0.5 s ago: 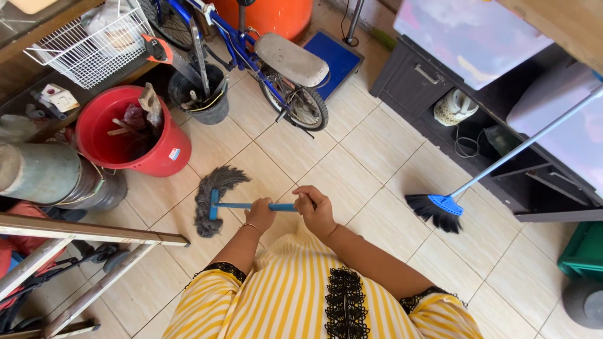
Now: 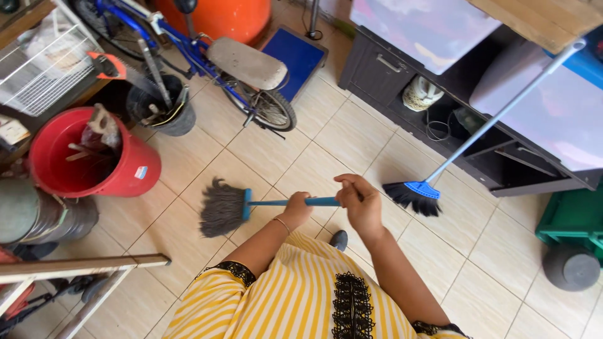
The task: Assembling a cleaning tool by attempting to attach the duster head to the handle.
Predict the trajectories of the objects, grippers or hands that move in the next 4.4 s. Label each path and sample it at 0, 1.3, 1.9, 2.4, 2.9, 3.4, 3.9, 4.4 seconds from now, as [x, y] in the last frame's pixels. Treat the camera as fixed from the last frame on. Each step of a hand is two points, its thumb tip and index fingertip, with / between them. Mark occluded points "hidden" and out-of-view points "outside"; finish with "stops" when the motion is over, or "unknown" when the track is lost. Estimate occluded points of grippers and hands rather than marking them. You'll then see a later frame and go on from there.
blue-handled mop with gray head: [264, 203] [270, 189] [201, 214] [303, 193] [368, 181] [297, 206] [193, 218] [208, 213]
left hand: [318, 198]/[310, 206] [320, 194]/[316, 195] [251, 217]/[246, 210] [350, 197]/[350, 198] [398, 208]/[395, 209] [351, 213]/[348, 214] [247, 210]/[243, 216] [264, 213]/[261, 208]
right hand: [345, 182]/[337, 181] [362, 163]/[356, 162] [268, 210]/[260, 209] [390, 176]/[381, 173] [421, 190]/[417, 188] [413, 188]/[404, 186] [256, 207]/[250, 207] [286, 198]/[280, 199]

